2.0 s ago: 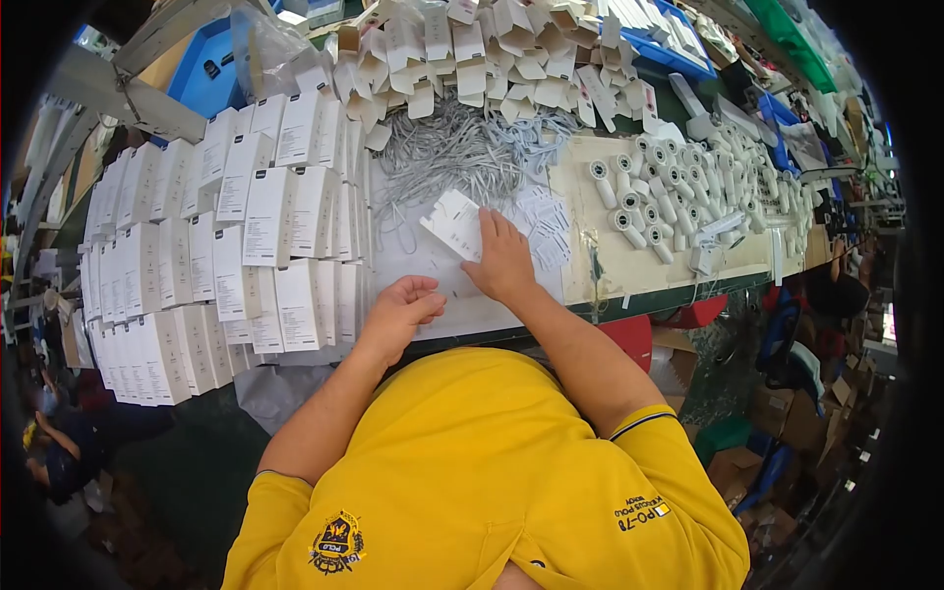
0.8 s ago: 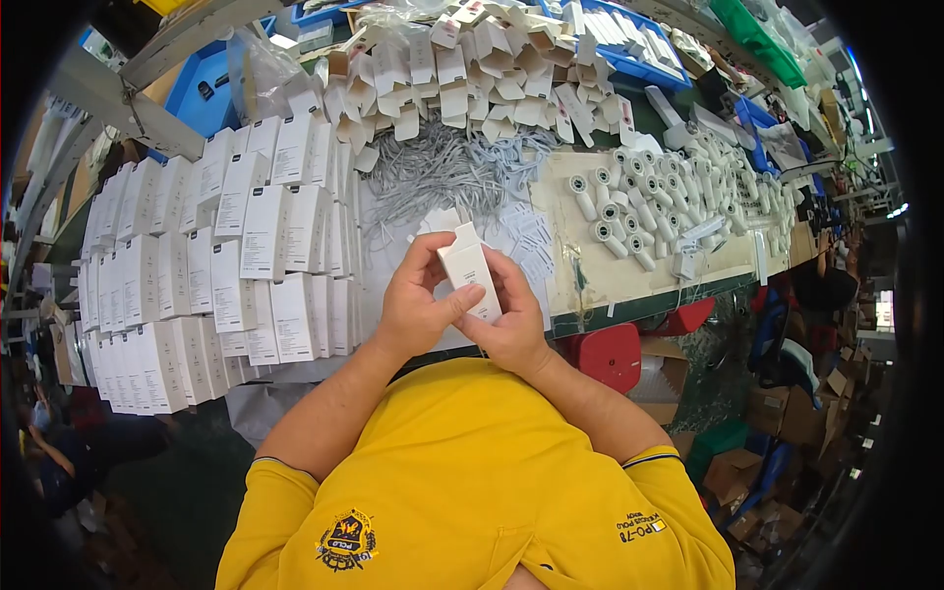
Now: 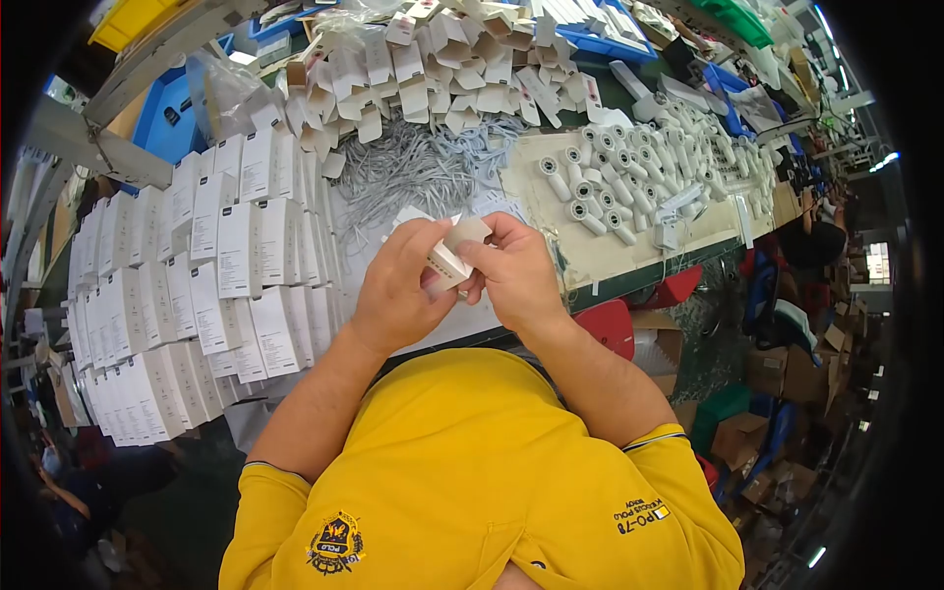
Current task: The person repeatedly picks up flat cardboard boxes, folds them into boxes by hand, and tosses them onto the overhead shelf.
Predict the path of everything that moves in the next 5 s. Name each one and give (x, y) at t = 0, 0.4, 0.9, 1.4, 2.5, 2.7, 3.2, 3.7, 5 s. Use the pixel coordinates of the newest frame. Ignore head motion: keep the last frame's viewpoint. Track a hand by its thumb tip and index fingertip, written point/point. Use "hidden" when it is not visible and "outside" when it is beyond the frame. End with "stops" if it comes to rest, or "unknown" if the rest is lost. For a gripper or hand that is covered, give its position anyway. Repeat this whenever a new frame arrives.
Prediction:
small white cardboard box: (454, 255) (433, 254) (438, 257) (422, 259) hidden hidden hidden hidden hidden
small white cardboard box: hidden hidden hidden (444, 228) (422, 242) (424, 246) (401, 279) (423, 263) (430, 258)
left hand: (450, 278)/(443, 230) (446, 282)/(434, 224) (442, 277)/(431, 220) (438, 267)/(411, 212) (428, 544)/(453, 516) (427, 385)/(440, 332) (409, 302)/(391, 243) (430, 278)/(392, 221) (431, 282)/(419, 235)
right hand: (462, 245)/(458, 232) (458, 252)/(456, 237) (445, 250)/(444, 242) (443, 297)/(448, 247) (424, 276)/(436, 222) (428, 276)/(440, 222) (411, 319)/(416, 248) (417, 304)/(429, 237) (443, 255)/(435, 236)

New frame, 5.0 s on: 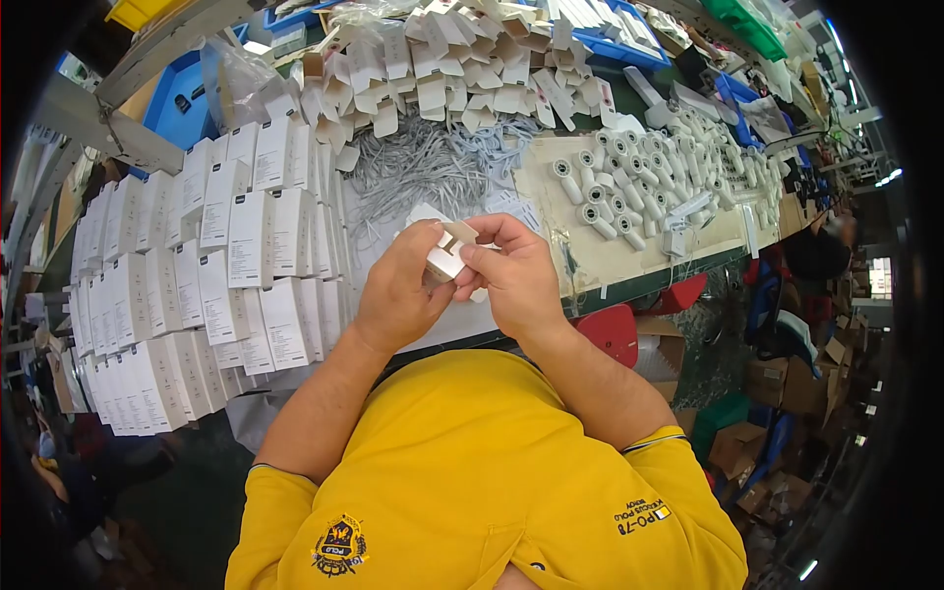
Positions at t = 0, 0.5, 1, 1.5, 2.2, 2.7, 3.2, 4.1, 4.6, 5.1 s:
small white cardboard box: (450, 254) (443, 252) (445, 255) (436, 254) (441, 265) (523, 76) hidden hidden hidden hidden
small white cardboard box: (449, 237) (449, 237) (449, 237) (449, 237) (449, 237) (449, 237) (449, 237) (442, 277) (457, 268) (453, 259)
left hand: (448, 279)/(440, 231) (446, 280)/(437, 234) (442, 285)/(435, 224) (435, 283)/(428, 224) (439, 252)/(421, 214) (424, 269)/(417, 243) (417, 309)/(414, 298) (433, 296)/(422, 239) (455, 291)/(434, 230) (454, 288)/(452, 242)
right hand: (463, 251)/(456, 232) (458, 258)/(450, 234) (452, 260)/(450, 242) (445, 254)/(445, 242) (442, 310)/(447, 255) (518, 104)/(542, 81) (439, 232)/(457, 187) (435, 325)/(446, 254) (448, 313)/(462, 245) (475, 268)/(472, 233)

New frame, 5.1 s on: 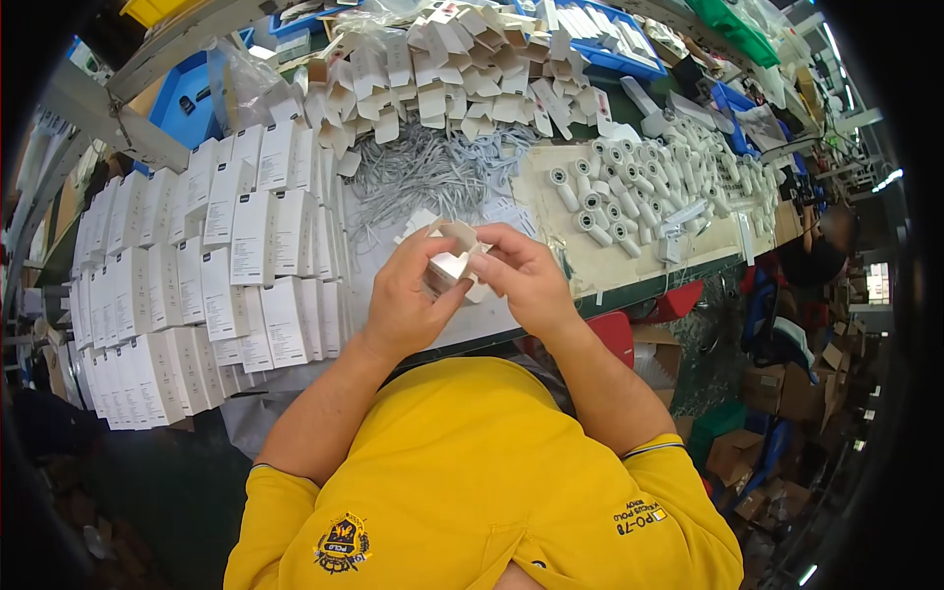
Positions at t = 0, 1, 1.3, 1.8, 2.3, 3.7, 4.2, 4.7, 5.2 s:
left hand: (452, 288)/(451, 242) (452, 285)/(456, 233) (454, 283)/(448, 231) (452, 281)/(451, 228) (457, 283)/(451, 226) (414, 314)/(413, 300) (414, 327)/(414, 312) (427, 311)/(427, 300) (434, 308)/(432, 301)
right hand: (472, 268)/(470, 234) (471, 256)/(467, 242) (463, 267)/(461, 251) (456, 256)/(458, 245) (462, 256)/(461, 254) (441, 256)/(465, 209) (446, 275)/(462, 230) (453, 271)/(463, 233) (456, 268)/(459, 238)

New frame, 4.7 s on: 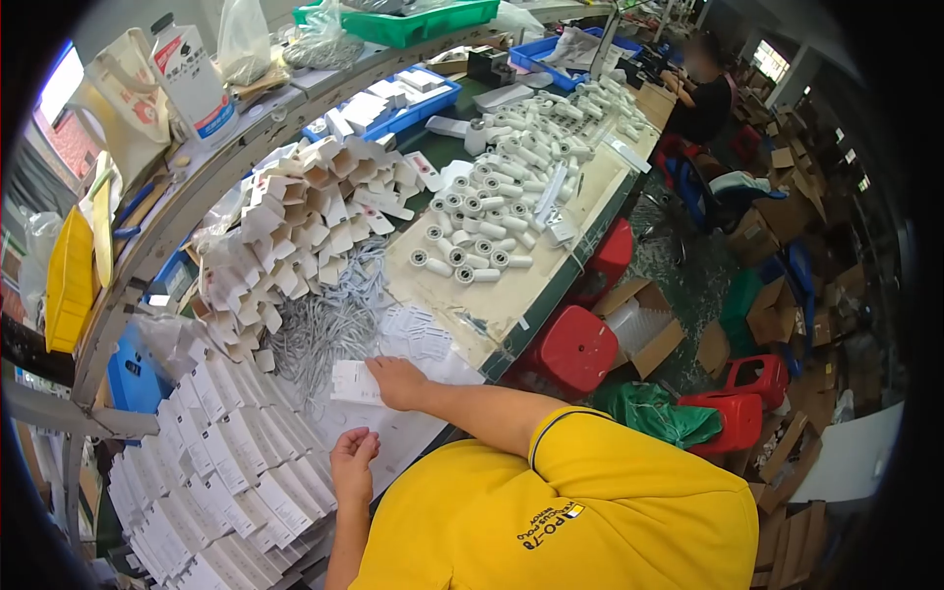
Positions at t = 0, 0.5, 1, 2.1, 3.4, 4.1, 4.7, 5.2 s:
small white cardboard box: (370, 383) (370, 385) (367, 384) (356, 384) (295, 427) (288, 446) (291, 416) (333, 389)
left hand: (370, 441)/(367, 432) (376, 435)/(374, 429) (382, 445)/(382, 440) outside (299, 439)/(255, 415) (293, 459)/(267, 438) (312, 429)/(274, 407) (349, 413)/(319, 377)
right hand: (383, 393)/(370, 361) (383, 390)/(369, 367) (384, 392)/(368, 367) (373, 404)/(350, 361) (318, 451)/(290, 405) (309, 466)/(268, 431) (298, 416)/(286, 406) (340, 382)/(337, 383)

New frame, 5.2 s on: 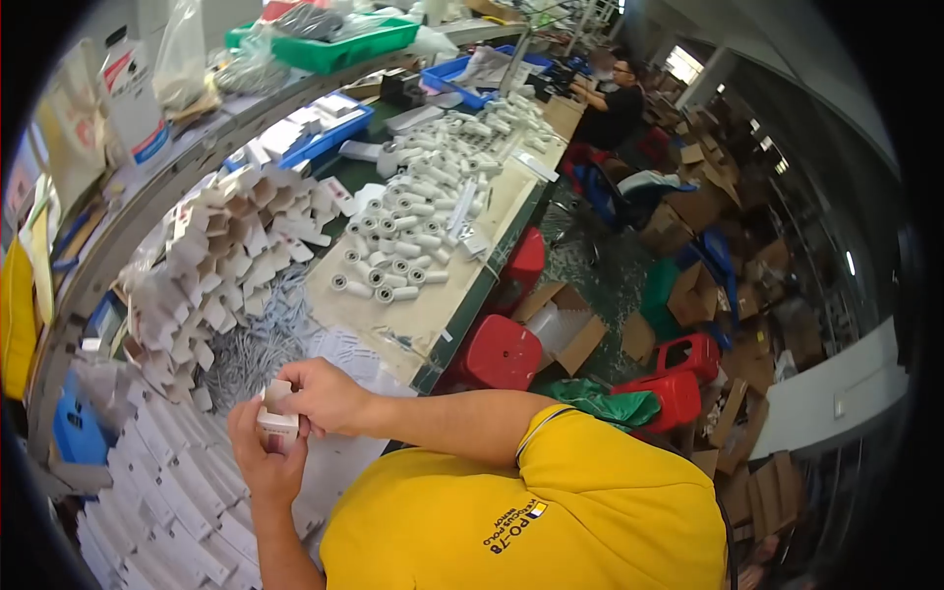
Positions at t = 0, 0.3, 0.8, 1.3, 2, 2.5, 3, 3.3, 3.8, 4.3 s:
small white cardboard box: (279, 412) (300, 409) (298, 412) (295, 412) (287, 420) (290, 416) (245, 213) hidden hidden hidden
small white cardboard box: (320, 410) (320, 410) (320, 410) (320, 410) (320, 410) (320, 410) (320, 410) (320, 410) (308, 411) (298, 437)
left hand: (297, 434)/(265, 399) (310, 434)/(292, 397) (324, 425)/(281, 390) (313, 427)/(276, 393) (310, 429)/(270, 399) (277, 413)/(265, 397) (287, 443)/(278, 432) (306, 470)/(300, 461) (310, 479)/(306, 470) (302, 464)/(281, 441)
right hand: (285, 403)/(282, 405) (300, 391)/(292, 390) (305, 398)/(302, 402) (295, 407)/(296, 402) (298, 417)/(295, 405) (313, 440)/(301, 414) (247, 241)/(261, 220) (268, 315)/(274, 282) (325, 425)/(305, 389) (317, 459)/(292, 416)

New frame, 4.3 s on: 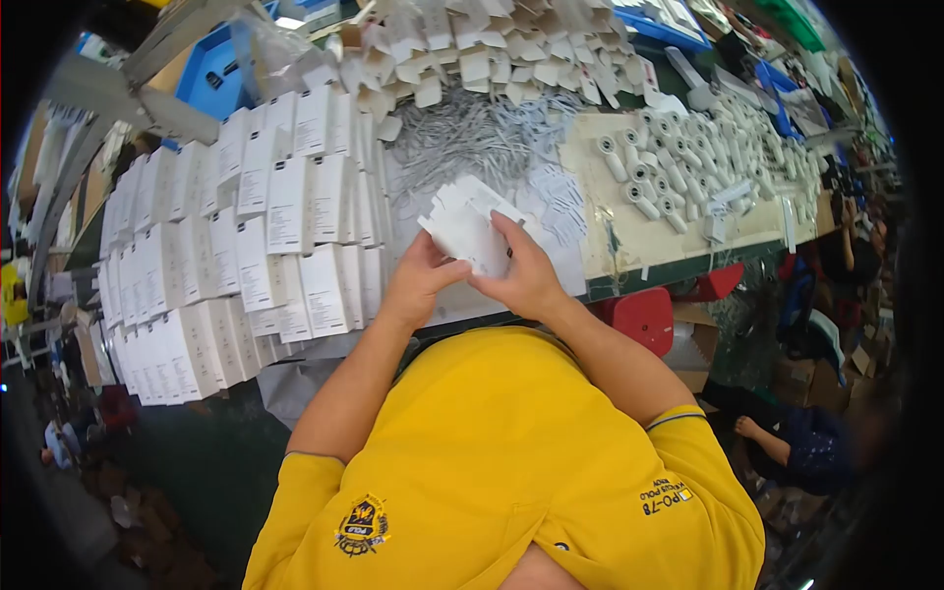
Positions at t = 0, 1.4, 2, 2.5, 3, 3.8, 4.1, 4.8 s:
small white cardboard box: (468, 236) (316, 361) (324, 308) (330, 320) (534, 262) (574, 248) (579, 250) (548, 236)
left hand: (463, 268)/(458, 228) (440, 265)/(404, 206) (465, 257)/(424, 203) (465, 261)/(465, 218) (492, 267)/(486, 209) (496, 262)/(498, 201) (504, 266)/(500, 197) (505, 245)/(488, 192)
right hand: (480, 275)/(494, 216) (454, 282)/(447, 217) (491, 207)/(474, 188) (477, 212)/(470, 198) (513, 228)/(508, 210) (514, 239)/(515, 228) (520, 243)/(521, 238) (503, 292)/(501, 235)

